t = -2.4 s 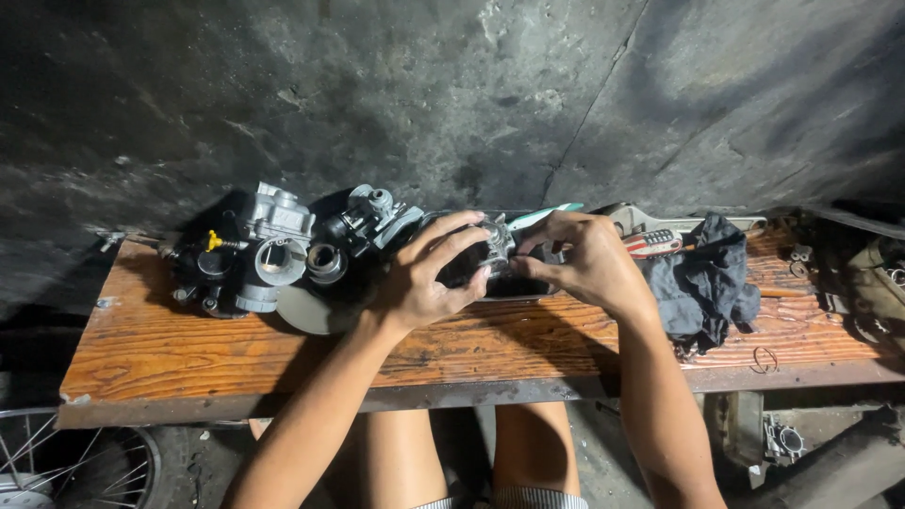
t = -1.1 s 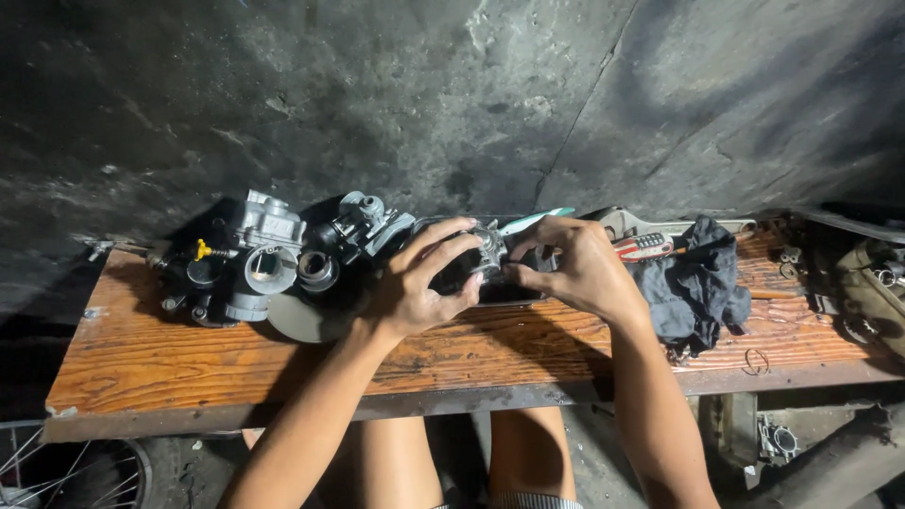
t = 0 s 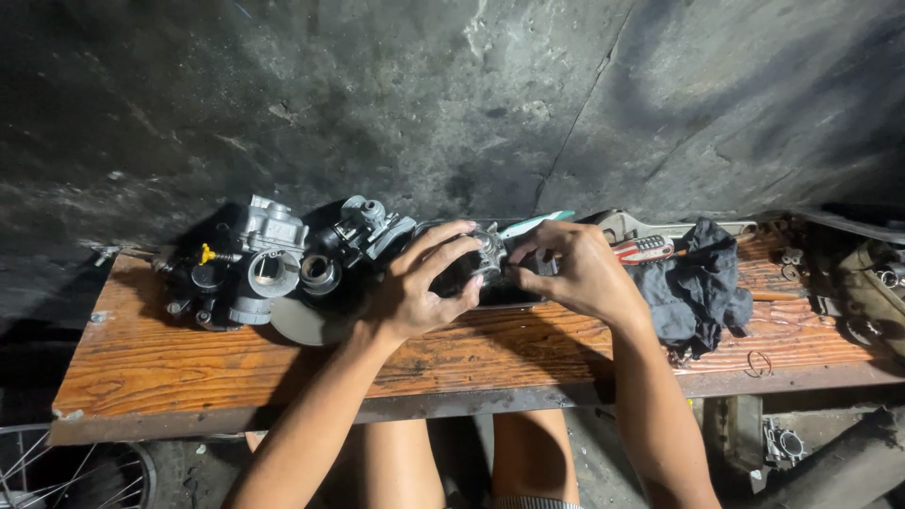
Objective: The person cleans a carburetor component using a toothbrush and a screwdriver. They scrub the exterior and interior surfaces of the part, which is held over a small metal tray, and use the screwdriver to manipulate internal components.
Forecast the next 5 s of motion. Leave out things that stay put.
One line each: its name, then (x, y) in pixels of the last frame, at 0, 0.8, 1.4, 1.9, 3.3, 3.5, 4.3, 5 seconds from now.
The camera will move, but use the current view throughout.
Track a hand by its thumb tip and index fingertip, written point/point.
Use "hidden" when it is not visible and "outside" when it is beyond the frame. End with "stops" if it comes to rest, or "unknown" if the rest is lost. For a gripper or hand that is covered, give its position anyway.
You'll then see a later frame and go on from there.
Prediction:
dirty metal carburetor body: (478, 259) (478, 259) (479, 259) (479, 259) (476, 261) (478, 261) (488, 276) (486, 274)
left hand: (480, 273)/(483, 245) (481, 273)/(485, 244) (481, 275)/(485, 245) (481, 274)/(484, 246) (490, 279)/(483, 243) (487, 278)/(482, 240) (474, 283)/(495, 252) (504, 301)/(491, 233)
right hand: (516, 280)/(518, 262) (516, 279)/(518, 262) (514, 278)/(519, 259) (516, 273)/(520, 258) (348, 339)/(354, 327) (367, 334)/(357, 325) (526, 278)/(519, 245) (541, 302)/(524, 247)

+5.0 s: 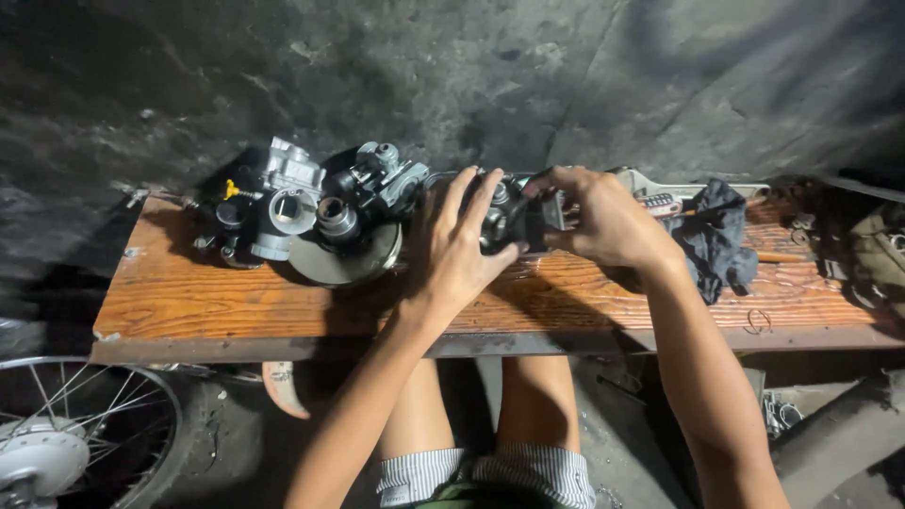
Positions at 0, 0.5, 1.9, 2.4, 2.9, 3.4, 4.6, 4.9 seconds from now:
dirty metal carburetor body: (496, 218) (500, 216) (493, 207) (496, 204) (494, 206) (501, 204) (488, 192) (489, 191)
screwdriver with American flag handle: (649, 206) hidden (632, 115) (561, 131) (559, 142) (571, 131) stops
left hand: (514, 246)/(502, 176) (511, 236)/(514, 175) (503, 230)/(509, 173) (506, 226)/(510, 168) (503, 227)/(507, 169) (505, 225)/(511, 172) (496, 219)/(488, 156) (498, 221)/(487, 154)
right hand: (549, 243)/(534, 190) (616, 238)/(617, 209) (638, 104)/outside (552, 127)/(557, 42) (556, 138)/(556, 51) (578, 122)/(581, 39) (591, 113)/(591, 51) (591, 115)/(589, 53)

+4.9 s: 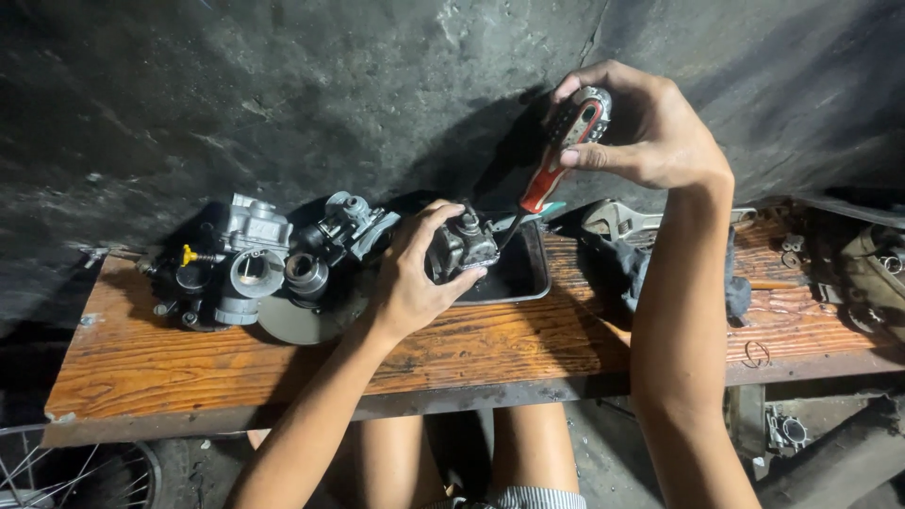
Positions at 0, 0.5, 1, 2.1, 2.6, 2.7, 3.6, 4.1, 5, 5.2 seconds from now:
left hand: (476, 273)/(459, 208) (478, 273)/(459, 209) (473, 274)/(459, 208) (477, 268)/(464, 210) (476, 267)/(467, 210) (479, 273)/(473, 210) (479, 278)/(489, 234) stops
right hand: (567, 165)/(561, 101) (578, 177)/(561, 96) (593, 177)/(572, 81) (578, 143)/(578, 83) (581, 143)/(574, 86) (582, 142)/(572, 89) (568, 145)/(575, 99) (569, 146)/(573, 94) (568, 142)/(579, 85) (567, 142)/(580, 91)

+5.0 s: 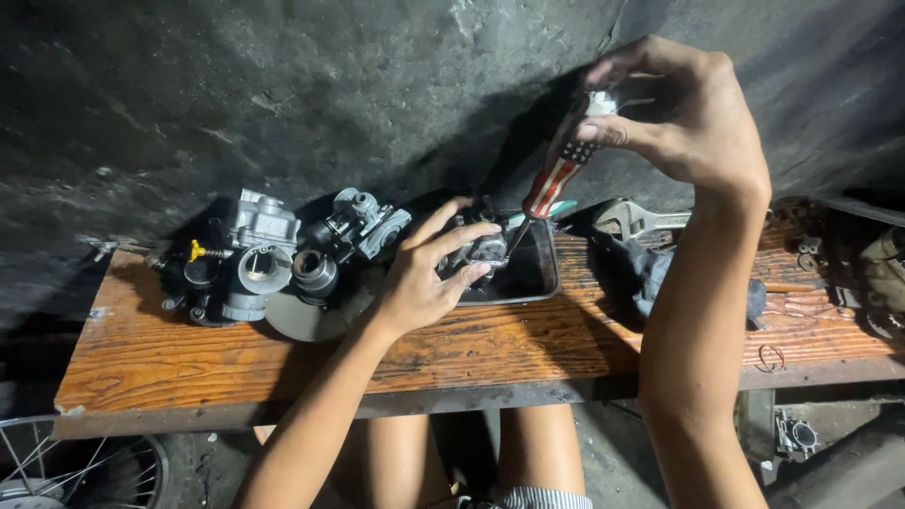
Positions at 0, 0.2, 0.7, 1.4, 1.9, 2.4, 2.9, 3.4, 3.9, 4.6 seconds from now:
right hand: (581, 139)/(593, 81) (580, 139)/(594, 87) (602, 141)/(603, 95) (590, 130)/(596, 79) (596, 129)/(600, 80) (613, 134)/(611, 76) (588, 117)/(594, 80) (596, 124)/(598, 87) (591, 143)/(594, 86) (593, 152)/(604, 81)

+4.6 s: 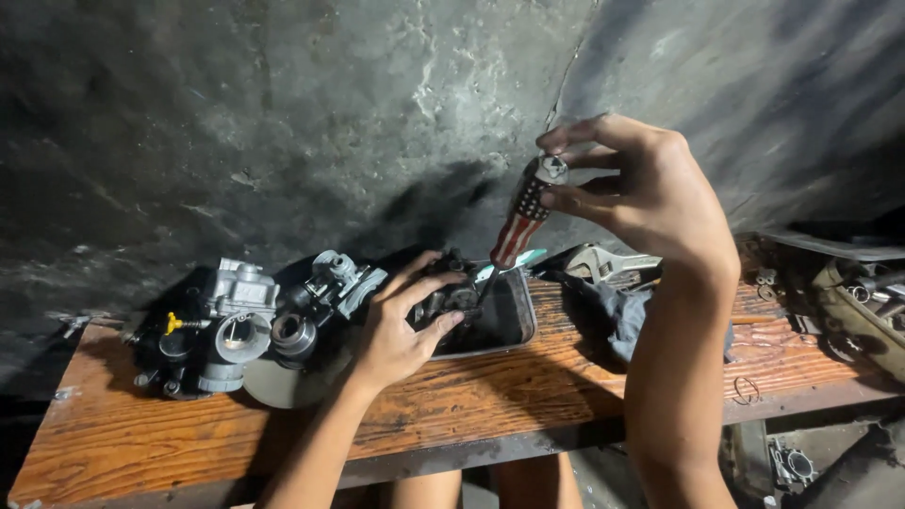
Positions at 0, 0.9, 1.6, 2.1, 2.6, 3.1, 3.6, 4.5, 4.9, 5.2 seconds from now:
right hand: (547, 210)/(549, 149) (559, 203)/(550, 153) (543, 201)/(550, 156) (558, 201)/(545, 137) (532, 196)/(545, 148) (538, 199)/(555, 160) (528, 196)/(545, 164) (547, 198)/(556, 151) (528, 193)/(554, 149) (550, 201)/(544, 145)

